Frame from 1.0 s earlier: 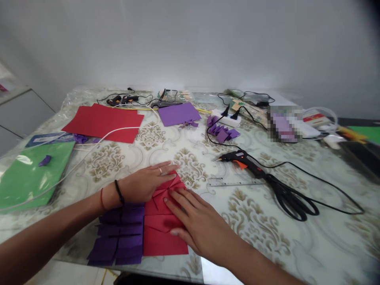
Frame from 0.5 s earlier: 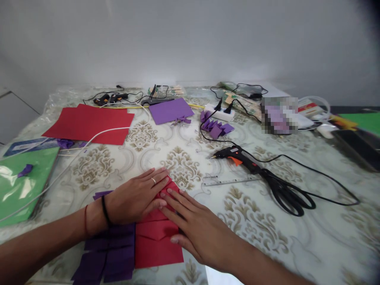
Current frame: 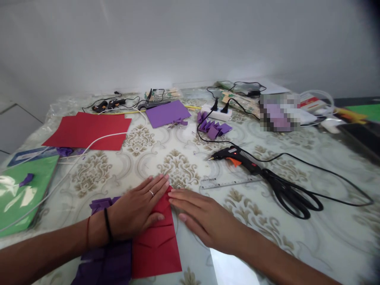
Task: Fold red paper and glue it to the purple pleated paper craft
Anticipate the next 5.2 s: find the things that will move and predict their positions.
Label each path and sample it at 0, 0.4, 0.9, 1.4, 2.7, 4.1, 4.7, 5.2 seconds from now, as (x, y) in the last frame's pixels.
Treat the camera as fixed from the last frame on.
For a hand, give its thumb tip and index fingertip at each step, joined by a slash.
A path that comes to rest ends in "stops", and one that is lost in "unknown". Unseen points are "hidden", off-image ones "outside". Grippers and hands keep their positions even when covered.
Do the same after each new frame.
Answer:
small folded red paper: (163, 203) (164, 205) (159, 205) (159, 190) (154, 207) (154, 193) (161, 186) (149, 212)
left hand: (163, 215)/(172, 186) (163, 213)/(173, 187) (161, 199)/(171, 182) (161, 188)/(169, 170) (159, 211)/(139, 221) (152, 194)/(158, 189) (149, 186)/(150, 197) (156, 211)/(144, 223)
right hand: (179, 218)/(166, 203) (173, 221)/(164, 194) (176, 208)/(165, 195) (162, 191)/(164, 181) (160, 197)/(174, 213) (162, 190)/(162, 194) (161, 188)/(162, 192) (154, 204)/(158, 213)

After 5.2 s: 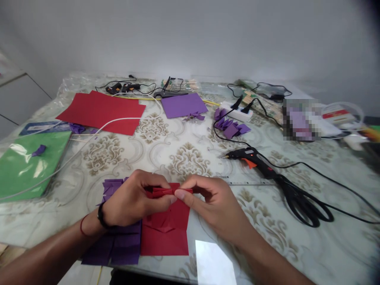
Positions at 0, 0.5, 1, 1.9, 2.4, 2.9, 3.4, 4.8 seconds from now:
small folded red paper: (168, 197) (166, 207) (169, 189) (173, 194) (171, 181) (172, 181) (175, 179) (171, 183)
purple pleated and red paper craft: (141, 222) (141, 222) (141, 222) (142, 215) (147, 197) stops
left hand: (175, 197)/(161, 207) (176, 191)/(154, 203) (166, 168)/(152, 188) (145, 245)/(146, 195) (147, 195)/(154, 175) (156, 183)/(163, 180) (162, 187)/(175, 177) (159, 189)/(169, 171)
right hand: (175, 190)/(177, 199) (178, 185)/(179, 196) (178, 178)/(191, 196) (180, 186)/(171, 182) (178, 175)/(171, 170) (182, 190)/(175, 172) (187, 184)/(179, 176) (183, 189)/(180, 182)

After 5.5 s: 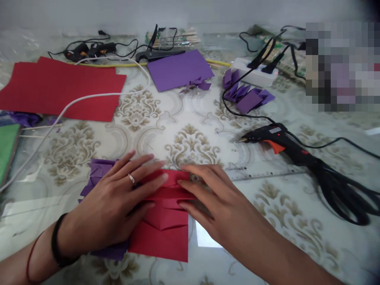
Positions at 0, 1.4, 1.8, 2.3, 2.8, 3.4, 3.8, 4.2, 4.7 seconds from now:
small folded red paper: (169, 186) (164, 188) (161, 188) (160, 191) (165, 192) (160, 187) (163, 183) (161, 189) (163, 188)
left hand: (149, 195)/(167, 182) (146, 214)/(162, 199) (154, 255)/(155, 199) (150, 218)/(146, 214) (153, 187)/(160, 188) (158, 172)/(162, 172) (157, 161)/(162, 163) (157, 149)/(161, 151) (162, 166)/(164, 170)
right hand: (183, 196)/(177, 184) (176, 236)/(168, 197) (178, 244)/(169, 200) (183, 238)/(171, 204) (176, 210)/(176, 205) (168, 203)/(165, 199) (179, 227)/(166, 214) (170, 255)/(160, 239) (174, 215)/(165, 206)

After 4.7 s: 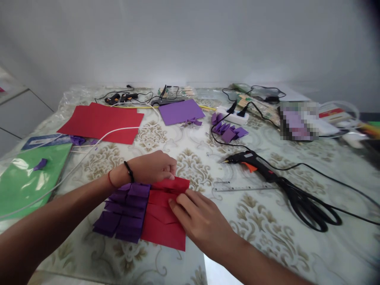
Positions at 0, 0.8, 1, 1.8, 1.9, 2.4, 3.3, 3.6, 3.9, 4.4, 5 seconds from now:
small folded red paper: (170, 190) (166, 193) (166, 190) (168, 192) (169, 192) (171, 201) (197, 214) (172, 183) (170, 193) (183, 223) (180, 227)
left hand: (169, 175)/(171, 178) (153, 198)/(167, 189) (157, 201)/(169, 186) (161, 190)/(164, 185) (168, 189)/(166, 186) (187, 204)/(174, 213) (185, 206)/(176, 205) (163, 169)/(160, 161) (169, 180)/(161, 190) (186, 217)/(166, 222) (186, 217)/(164, 223)
right hand: (177, 207)/(171, 203) (165, 231)/(163, 200) (165, 237)/(167, 196) (185, 194)/(190, 195) (185, 193)/(193, 199) (194, 193)/(201, 208) (206, 182)/(210, 198) (198, 188)/(203, 200) (187, 197)/(190, 205) (180, 208)/(188, 216) (184, 201)/(184, 215)

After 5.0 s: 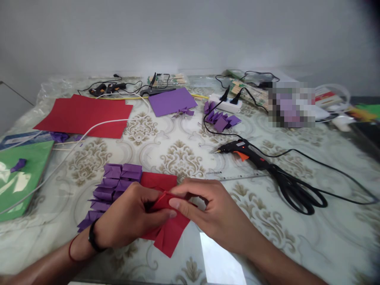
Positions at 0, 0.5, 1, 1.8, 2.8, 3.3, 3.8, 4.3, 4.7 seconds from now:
small folded red paper: (171, 220) (170, 218) (173, 208) (166, 195) (126, 148) stops
black glue gun with orange trigger: (242, 148) (242, 148) (242, 148) (242, 148) (241, 147) (260, 142) (223, 156) (182, 172) (180, 173)
left hand: (173, 212)/(151, 220) (179, 207)/(161, 223) (173, 203)/(163, 224) (173, 197)/(169, 195) (121, 149)/(120, 137) (141, 198)/(150, 186) (142, 196)/(149, 185) stops
right hand: (170, 196)/(171, 211) (172, 192)/(171, 200) (170, 197)/(170, 204) (178, 182)/(193, 202) (243, 153)/(242, 156) (253, 157)/(253, 158) unknown

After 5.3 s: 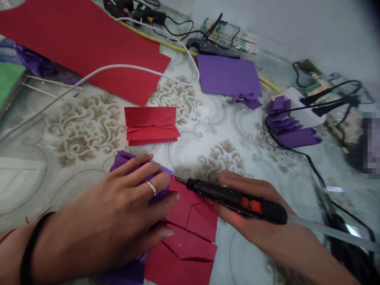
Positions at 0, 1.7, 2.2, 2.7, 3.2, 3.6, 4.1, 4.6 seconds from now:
black glue gun with orange trigger: (239, 202) (274, 221) (283, 228) (301, 238) (303, 243) (306, 259) (303, 281) (271, 239)
left hand: (174, 220)/(176, 205) (172, 216)/(180, 202) (168, 212)/(180, 203) (168, 213)/(182, 203) (166, 212)/(181, 204) (167, 213)/(181, 204) (166, 213)/(180, 203) (172, 218)/(169, 201)
right hand: (209, 197)/(227, 213) (235, 209)/(246, 219) (248, 216)/(250, 204) (264, 222)/(270, 225) (262, 227)/(262, 211) (266, 246)/(264, 221) (265, 268)/(254, 242) (235, 229)/(247, 240)

